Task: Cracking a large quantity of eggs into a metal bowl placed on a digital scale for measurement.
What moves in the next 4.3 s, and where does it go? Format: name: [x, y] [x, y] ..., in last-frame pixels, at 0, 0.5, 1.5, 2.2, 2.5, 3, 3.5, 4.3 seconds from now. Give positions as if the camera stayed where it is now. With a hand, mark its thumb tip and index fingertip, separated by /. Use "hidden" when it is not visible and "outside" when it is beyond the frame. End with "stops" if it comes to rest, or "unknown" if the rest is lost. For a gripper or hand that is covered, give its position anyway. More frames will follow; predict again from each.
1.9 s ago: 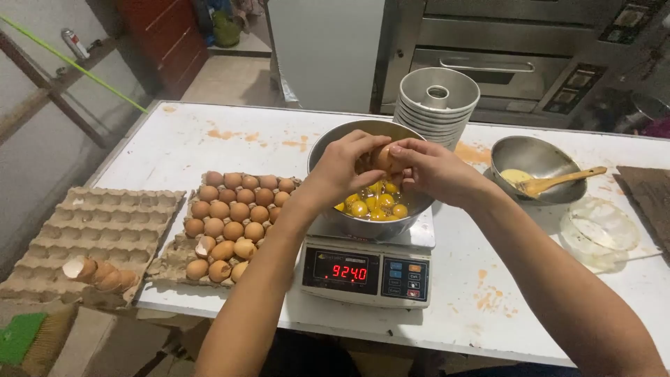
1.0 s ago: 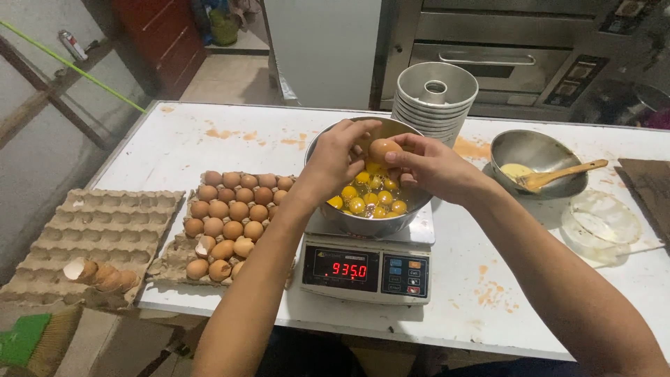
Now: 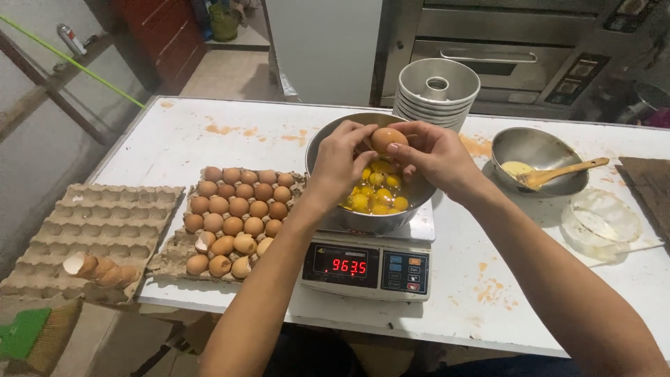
brown egg (larger shell part): [388, 140] [383, 142] hidden hidden [429, 115] [412, 122] [327, 152] [172, 286]
small eggshell half: hidden hidden [355, 130] [214, 187] [236, 239] [262, 227] stops
left hand: [373, 152]/[376, 126] [376, 151]/[380, 132] [354, 133]/[357, 115] [210, 201]/[199, 183] [232, 248]/[224, 228] [245, 209]/[244, 194] [320, 163]/[331, 146] [167, 289]/[171, 270]
right hand: [388, 151]/[387, 130] [389, 143]/[380, 140] [407, 154]/[386, 148] [409, 158]/[385, 139] [423, 149]/[400, 124] [423, 138]/[393, 115] [339, 145]/[321, 130] [393, 215]/[385, 223]

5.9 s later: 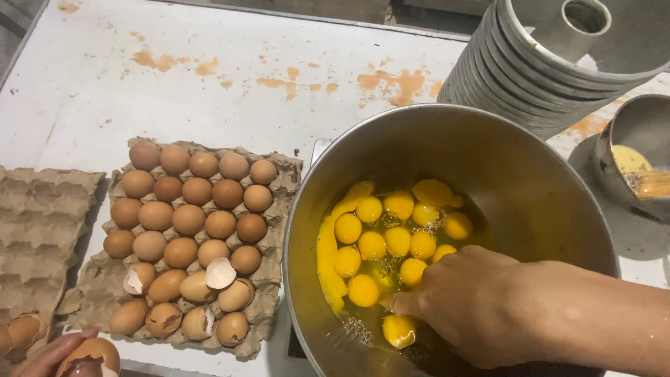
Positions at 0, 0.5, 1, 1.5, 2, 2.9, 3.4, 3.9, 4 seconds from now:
brown egg (larger shell part): [90, 359] [88, 359] [86, 360] [92, 373] [163, 369] [116, 335] [90, 317] stops
right hand: [461, 337]/[391, 306] [452, 334]/[394, 305] [460, 351]/[380, 323] outside outside outside [270, 297]/[243, 283] [258, 246]/[244, 244] [261, 246]/[245, 249]

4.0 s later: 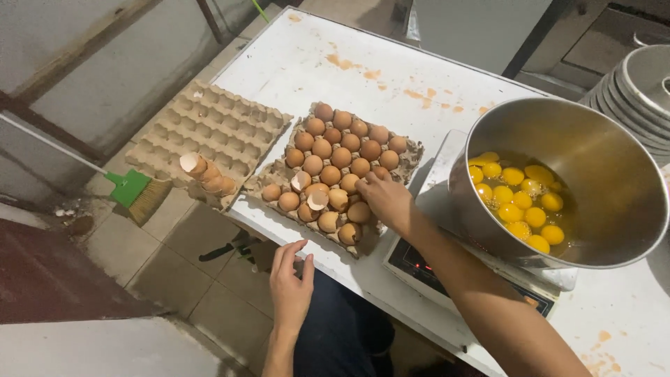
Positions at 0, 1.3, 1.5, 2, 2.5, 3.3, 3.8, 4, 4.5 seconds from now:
brown egg: hidden [527, 296] outside outside [635, 174] [596, 161] [578, 156] [582, 160] [601, 171]
left hand: [309, 256]/[309, 243] [377, 233]/[382, 219] [542, 245]/[561, 228] [624, 214]/[642, 196] [642, 200]/outside [617, 187]/[641, 153] [596, 176]/[613, 144] [594, 174]/[609, 147] [604, 196]/outside
right hand: [377, 194]/[366, 191] [536, 313]/[542, 264] outside outside outside/[640, 148] outside/[644, 130] [663, 159]/[644, 134] [628, 175]/[659, 120] [638, 179]/outside

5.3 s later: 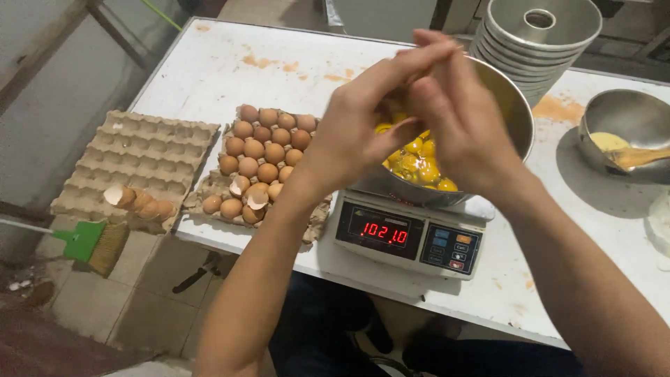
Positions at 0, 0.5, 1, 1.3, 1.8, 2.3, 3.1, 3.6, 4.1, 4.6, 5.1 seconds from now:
brown egg: [359, 162] [309, 184] stops
brown egg: [287, 175] hidden hidden hidden [369, 217] [582, 126] [474, 115] [473, 112] [461, 107] [483, 121] [473, 101]
left hand: [421, 122]/[437, 54] [310, 187]/[292, 160] [290, 175]/[280, 162] [294, 178]/[282, 167] [372, 229]/[365, 194] [507, 151]/[485, 108] [460, 136]/[485, 88] [463, 138]/[482, 89] [447, 140]/[463, 92] [459, 151]/[485, 109] [436, 119]/[455, 70]
right hand: [421, 87]/[416, 36] [382, 233]/[391, 166] [461, 285]/[463, 246] [461, 280]/[466, 245] [463, 276]/[475, 237] [562, 140]/[600, 93] [472, 133]/[474, 88] [513, 105]/[481, 78] [507, 91]/[478, 83] [487, 112]/[514, 63] [485, 126]/[497, 81]

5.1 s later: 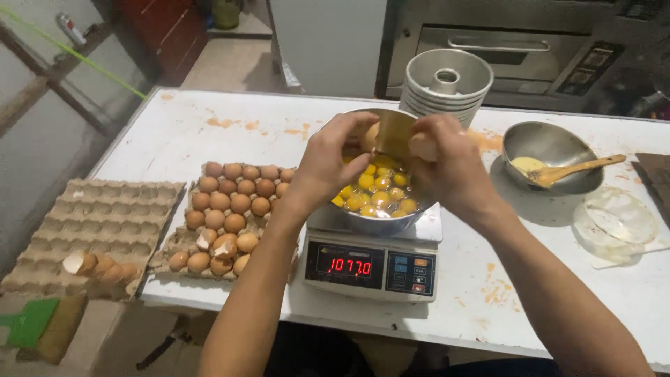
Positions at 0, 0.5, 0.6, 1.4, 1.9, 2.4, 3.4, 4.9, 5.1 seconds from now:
brown egg: [398, 141] [329, 158] [312, 162] [255, 226] stops
brown egg: [234, 223] [234, 223] [238, 221] [272, 195] [304, 171] [472, 148] [403, 149] [398, 156] [401, 160]
left hand: [373, 158]/[380, 118] [355, 175]/[353, 127] [319, 188]/[311, 145] [240, 220]/[228, 208] [315, 190]/[295, 162] [448, 164]/[427, 130] [400, 166]/[407, 128] [386, 178]/[395, 145] [388, 184]/[410, 149]
right hand: [414, 160]/[415, 124] [336, 159]/[342, 94] [333, 169]/[340, 98] [455, 216]/[467, 158] [425, 234]/[448, 184] [459, 161]/[473, 123] [399, 168]/[401, 129] [399, 153]/[398, 119] [409, 160]/[408, 117]

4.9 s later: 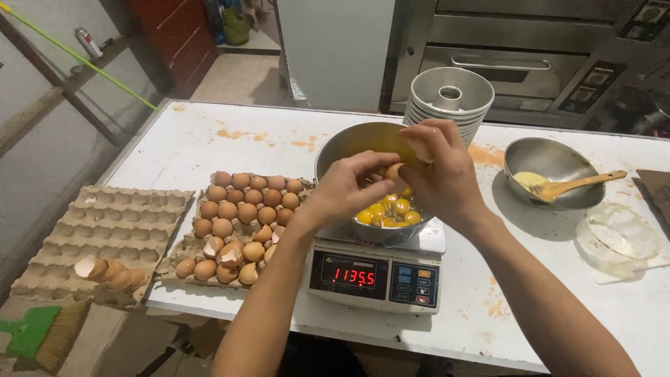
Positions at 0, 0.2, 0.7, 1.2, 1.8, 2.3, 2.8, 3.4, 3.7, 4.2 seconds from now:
brown egg: [403, 168] [406, 171] [412, 152] [324, 193] [243, 230] stops
pale brown egg: [222, 227] [222, 227] [222, 227] [222, 227] hidden hidden [208, 224] [346, 358] [358, 358] outside
left hand: [393, 187]/[401, 156] [394, 193]/[416, 159] [384, 182]/[381, 139] [399, 200]/[400, 158] [237, 220]/[224, 202] [231, 231]/[215, 224] [219, 225]/[198, 218] [343, 355]/[347, 343] [356, 355]/[363, 347] outside/[365, 359]
right hand: [405, 164]/[404, 132] [414, 171]/[413, 130] [412, 164]/[424, 114] [382, 178]/[387, 120] outside/[409, 359] unknown

